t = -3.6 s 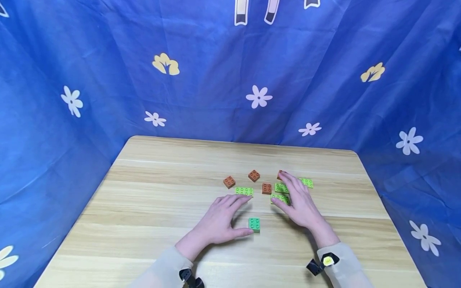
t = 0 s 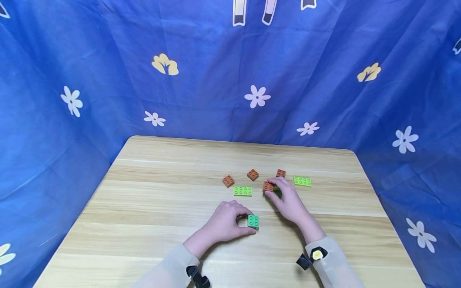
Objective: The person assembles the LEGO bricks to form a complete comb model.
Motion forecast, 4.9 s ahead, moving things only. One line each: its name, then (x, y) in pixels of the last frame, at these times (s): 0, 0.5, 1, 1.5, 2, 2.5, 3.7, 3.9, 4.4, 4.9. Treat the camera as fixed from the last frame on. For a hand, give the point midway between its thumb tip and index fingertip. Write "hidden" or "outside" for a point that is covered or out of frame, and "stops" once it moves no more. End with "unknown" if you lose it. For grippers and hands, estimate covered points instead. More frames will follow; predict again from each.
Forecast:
brown square LEGO brick: (269, 187) (264, 193) (259, 201) (256, 210) (254, 216) stops
right hand: (255, 186) (250, 193) (246, 202) (241, 212) (240, 219) stops

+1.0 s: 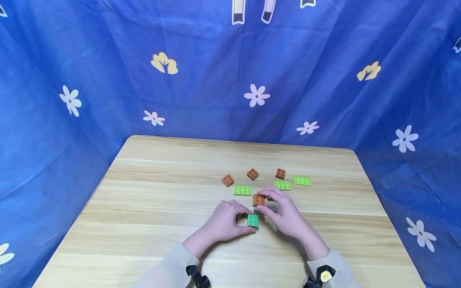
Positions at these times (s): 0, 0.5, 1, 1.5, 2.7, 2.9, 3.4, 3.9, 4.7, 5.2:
brown square LEGO brick: (259, 200) (255, 209) (254, 215) stops
right hand: (245, 201) (240, 212) (239, 218) (239, 221) (239, 221) (239, 221) (237, 221) (238, 221) (238, 221) (242, 219)

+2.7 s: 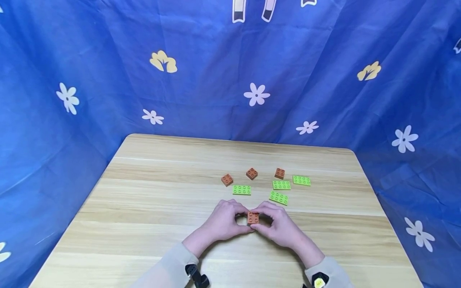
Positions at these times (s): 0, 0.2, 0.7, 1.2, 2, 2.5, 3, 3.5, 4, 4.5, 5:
right hand: (238, 221) (238, 221) (237, 220) (237, 221) (237, 221) (241, 219) (253, 208) (261, 202) (265, 198) stops

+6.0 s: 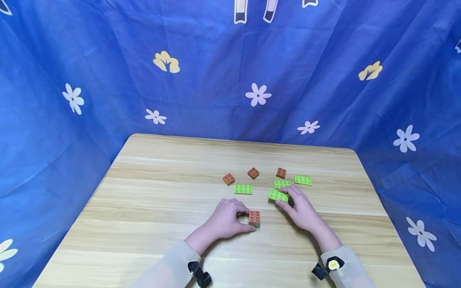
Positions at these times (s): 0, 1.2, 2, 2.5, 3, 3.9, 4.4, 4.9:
lime green rectangular LEGO plate: (278, 196) (264, 209) (260, 214) stops
right hand: (265, 196) (251, 210) (246, 217) stops

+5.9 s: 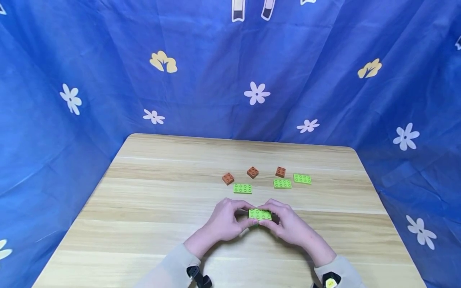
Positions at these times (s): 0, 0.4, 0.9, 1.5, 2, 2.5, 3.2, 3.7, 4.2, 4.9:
brown square LEGO brick: (228, 178) (228, 178) (228, 178) (228, 178) (228, 178) (228, 178) (228, 179) (228, 178) (228, 178) (237, 186)
left hand: (245, 218) (246, 218) (246, 217) (245, 217) (239, 208) (223, 182) (220, 176) (218, 177) (219, 178) (228, 187)

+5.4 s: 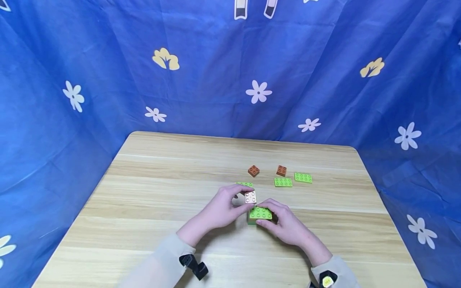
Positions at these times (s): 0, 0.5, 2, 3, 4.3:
brown square LEGO brick: (250, 197) (254, 206) (256, 211) stops
left hand: (242, 198) (245, 207) (248, 213) stops

